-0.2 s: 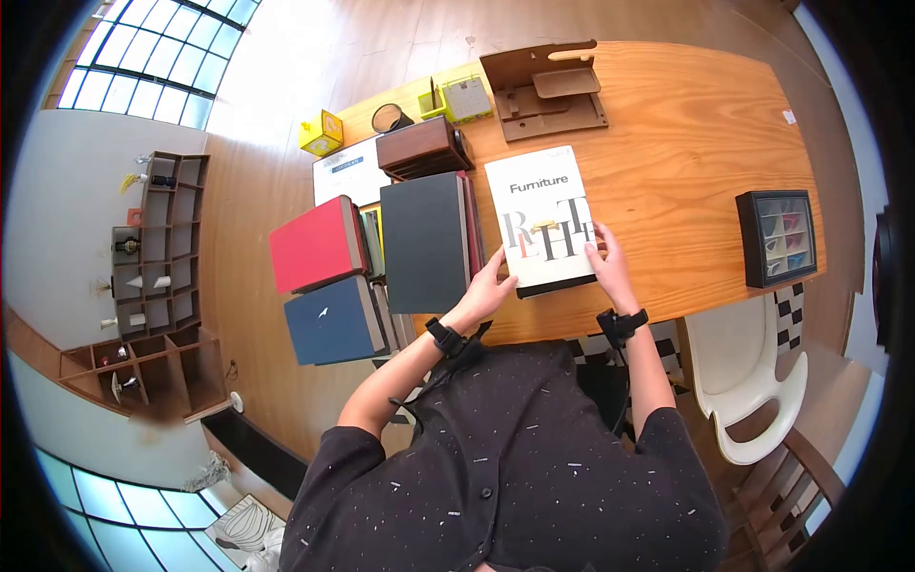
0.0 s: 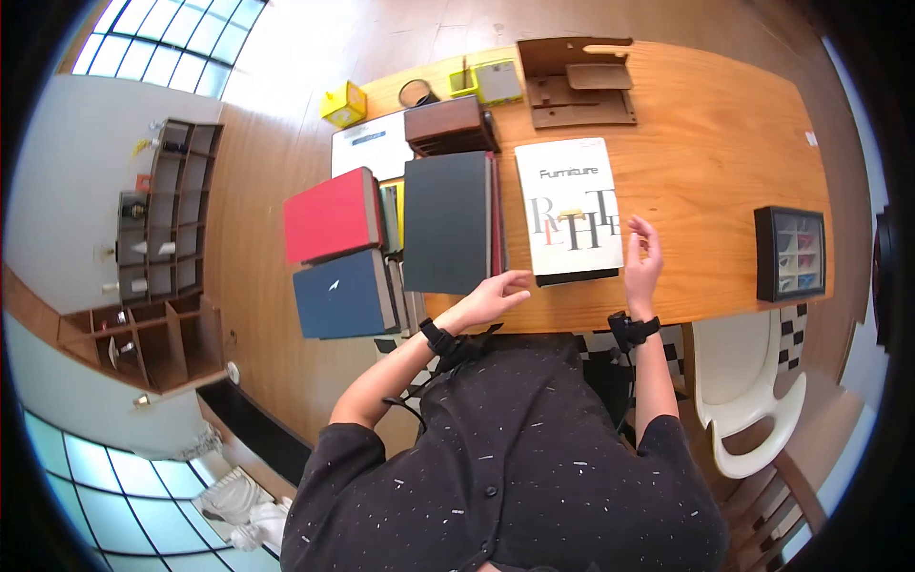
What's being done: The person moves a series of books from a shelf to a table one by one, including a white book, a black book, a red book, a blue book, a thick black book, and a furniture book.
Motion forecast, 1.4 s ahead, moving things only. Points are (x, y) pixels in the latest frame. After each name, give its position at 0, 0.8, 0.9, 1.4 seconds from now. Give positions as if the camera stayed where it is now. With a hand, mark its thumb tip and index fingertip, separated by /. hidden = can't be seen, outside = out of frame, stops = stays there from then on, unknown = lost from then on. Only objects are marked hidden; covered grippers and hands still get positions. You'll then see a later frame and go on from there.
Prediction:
left hand: (525, 293)/(528, 271) (395, 441)/(401, 441) (402, 448)/(411, 446) (422, 460)/(429, 456)
right hand: (632, 235)/(633, 218) (308, 393)/(306, 397) (295, 404)/(295, 407) (301, 410)/(307, 405)

